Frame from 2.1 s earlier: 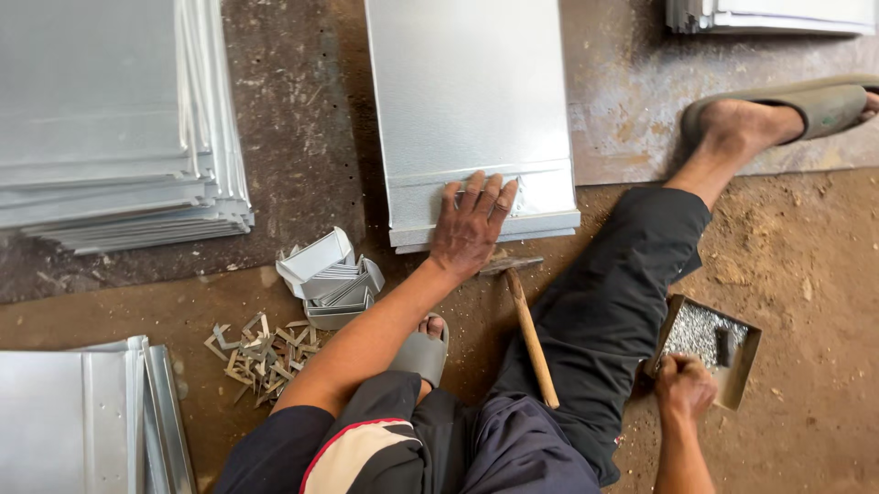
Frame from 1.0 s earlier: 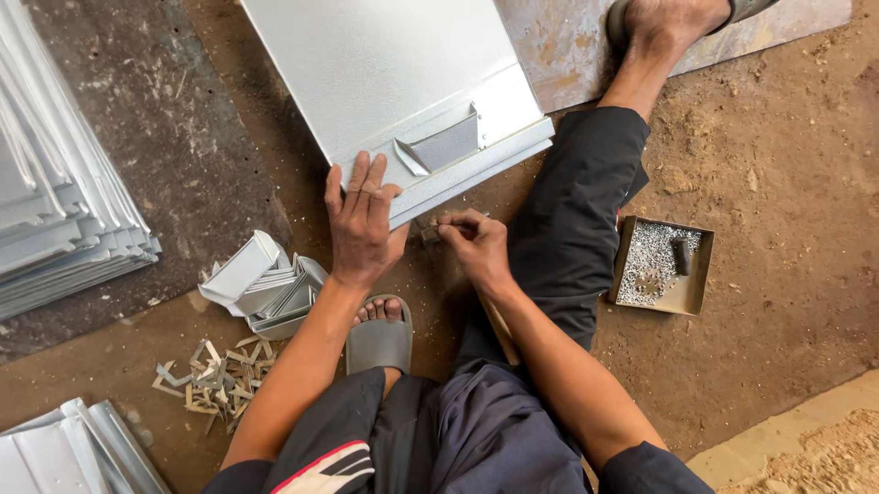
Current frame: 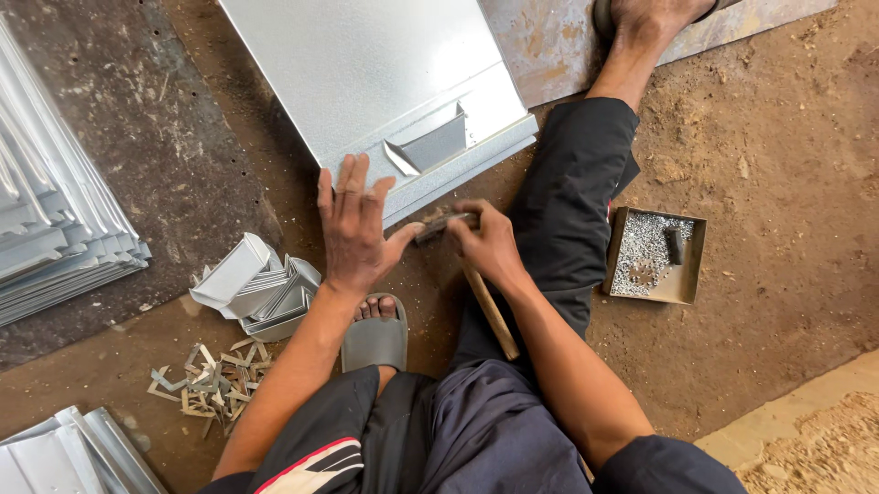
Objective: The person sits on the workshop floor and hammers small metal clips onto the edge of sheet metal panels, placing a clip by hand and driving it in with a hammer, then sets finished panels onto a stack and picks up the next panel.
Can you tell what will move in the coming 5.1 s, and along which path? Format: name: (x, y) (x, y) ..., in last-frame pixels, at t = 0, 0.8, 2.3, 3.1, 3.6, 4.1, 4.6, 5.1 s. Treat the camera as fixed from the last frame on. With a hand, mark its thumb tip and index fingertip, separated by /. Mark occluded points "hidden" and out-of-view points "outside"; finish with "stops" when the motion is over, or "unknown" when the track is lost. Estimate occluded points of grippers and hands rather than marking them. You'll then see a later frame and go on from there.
wooden-handled hammer: (474, 279) (444, 216) (463, 223) (440, 206) (480, 245) (455, 211) (444, 205) (466, 218)
left hand: (415, 223)/(389, 185) (427, 145)/(428, 133) (428, 143)/(426, 133) stops
right hand: (454, 228)/(460, 215) (466, 244)/(480, 266) (474, 241)/(473, 257) (467, 241)/(475, 263) (465, 248)/(469, 262) (471, 240)/(480, 267) (462, 228)/(478, 254) (483, 241)/(488, 279)

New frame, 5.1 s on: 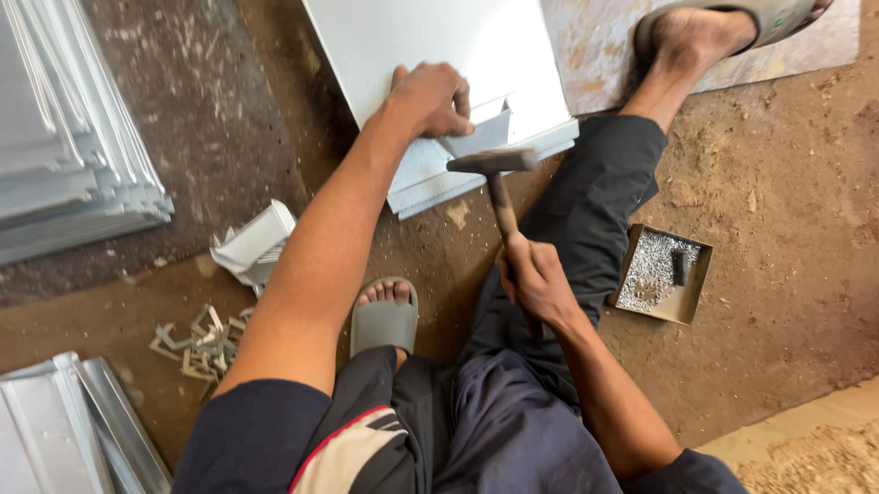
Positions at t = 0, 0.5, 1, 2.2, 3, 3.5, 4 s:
wooden-handled hammer: (504, 213) (501, 278) (501, 278) (501, 278) (516, 216) (477, 194) (490, 198)
galvanized sheet metal panel: (437, 59) (437, 59) (437, 59) (475, 56) (439, 76) stops
folded metal clip: (482, 130) (482, 130) (482, 130) (497, 107) (486, 143) stops
left hand: (465, 137)/(460, 124) (470, 135)/(464, 121) (471, 130)/(465, 112) (447, 193)/(433, 155) (439, 217)/(440, 189) stops
right hand: (512, 238)/(510, 276) (619, 249)/(625, 240) (644, 281)/(645, 284) (462, 197)/(472, 180) (521, 249)/(522, 279) (488, 230)/(503, 257) (495, 232)/(501, 249)

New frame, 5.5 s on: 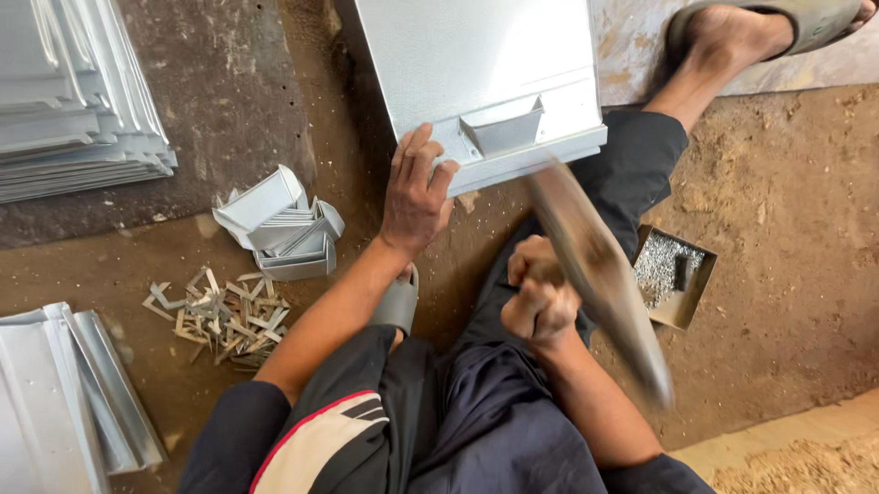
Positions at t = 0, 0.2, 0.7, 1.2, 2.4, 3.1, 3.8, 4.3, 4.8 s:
wooden-handled hammer: (584, 268) (492, 176) (503, 180) (501, 174) (497, 166) (478, 252) (479, 220) stops
galvanized sheet metal panel: (478, 58) (478, 58) (478, 58) (478, 58) (478, 58) (472, 23) outside outside outside
left hand: (446, 188)/(451, 163) (440, 188)/(450, 165) (446, 186)/(452, 163) (444, 188)/(450, 163) (443, 186)/(449, 163) (513, 174)/(534, 121) outside (6, 451)/(27, 414) (56, 326)/(85, 319)
right hand: (539, 262)/(531, 271) (499, 213)/(498, 235) (507, 207)/(509, 237) (505, 198)/(508, 224) (499, 196)/(507, 227) (458, 259)/(473, 278) (480, 236)/(485, 252) stops

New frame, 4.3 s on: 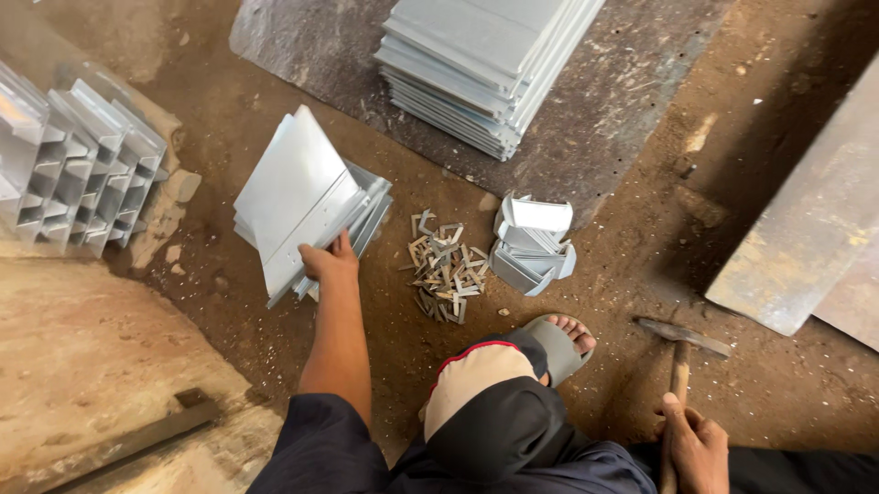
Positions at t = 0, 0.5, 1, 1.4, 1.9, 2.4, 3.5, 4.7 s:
wooden-handled hammer: (679, 381) (684, 385) (686, 384) (684, 380) (694, 389) (730, 432) stops
galvanized sheet metal panel: (295, 203) (390, 217) stops
galvanized sheet metal panel: (474, 21) (474, 21) (474, 21) outside outside (681, 78) (826, 238) (825, 231)
folded metal clip: (537, 215) (537, 215) (537, 215) (537, 215) (537, 215) (537, 215) (537, 215) (751, 273)
left hand: (295, 241)/(312, 233) (373, 204)/(384, 211) (469, 71)/(482, 74) (476, 90)/(479, 84) outside (571, 79)/(552, 46) (662, 255)/(672, 242) (745, 270)/(750, 264)
right hand: (669, 398)/(657, 414) (668, 400)/(658, 416) (670, 409)/(658, 436) (670, 406)/(655, 427) (667, 405)/(653, 427) (737, 408)/(730, 399) outside/(867, 393) outside

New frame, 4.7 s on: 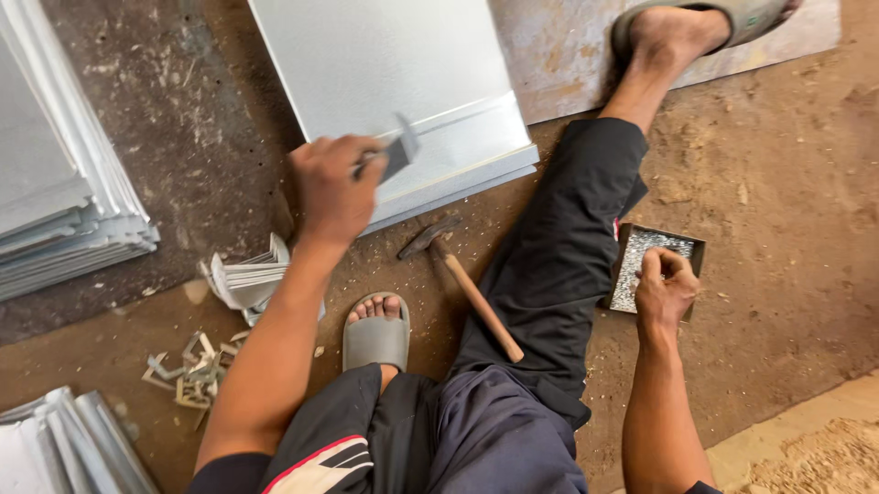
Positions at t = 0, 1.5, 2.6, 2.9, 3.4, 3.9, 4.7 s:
wooden-handled hammer: (463, 281) (463, 281) (463, 281) (463, 281) (463, 276) (521, 252) (494, 207)
folded metal clip: (389, 152) (430, 156) (425, 158) (440, 144) (433, 164) stops
left hand: (385, 153)/(383, 146) (496, 241)/(498, 207) (411, 187)/(431, 141) (443, 195)/(431, 122) (417, 203)/(435, 148) (407, 200)/(430, 147) (454, 210)/(434, 150)
right hand: (650, 250)/(650, 250) (544, 240)/(545, 234) (458, 214)/(457, 209) (462, 189)/(463, 183) (453, 294)/(468, 278) (517, 297)/(527, 289) (499, 242)/(500, 268)

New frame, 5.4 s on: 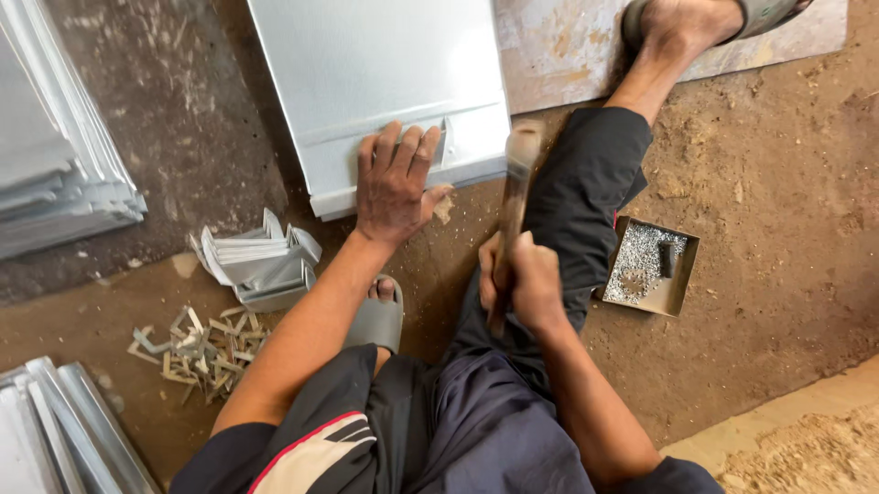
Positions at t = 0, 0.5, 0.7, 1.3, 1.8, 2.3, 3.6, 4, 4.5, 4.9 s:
wooden-handled hammer: (514, 206) (535, 212) (475, 195) (525, 225) (495, 202) (497, 196) (478, 268) stops
folded metal clip: (433, 145) (433, 145) (433, 145) (433, 145) (433, 145) (433, 145) (433, 145) (433, 145) (424, 107) (423, 158)
left hand: (448, 190)/(433, 127) (445, 192)/(432, 132) (445, 193)/(433, 131) (447, 193)/(432, 131) (445, 189)/(432, 129) (445, 193)/(432, 131) (460, 228)/(459, 197) (432, 196)/(433, 127) (421, 177)/(410, 80) (411, 200)/(426, 141)
right hand: (514, 245)/(498, 280) (506, 245)/(491, 259) (483, 239)/(482, 259) (480, 244)/(486, 267) (484, 226)/(486, 244) (509, 185)/(493, 225) (652, 267)/(648, 276) (506, 233)/(505, 225) (448, 151)/(448, 140) (470, 292)/(485, 282)

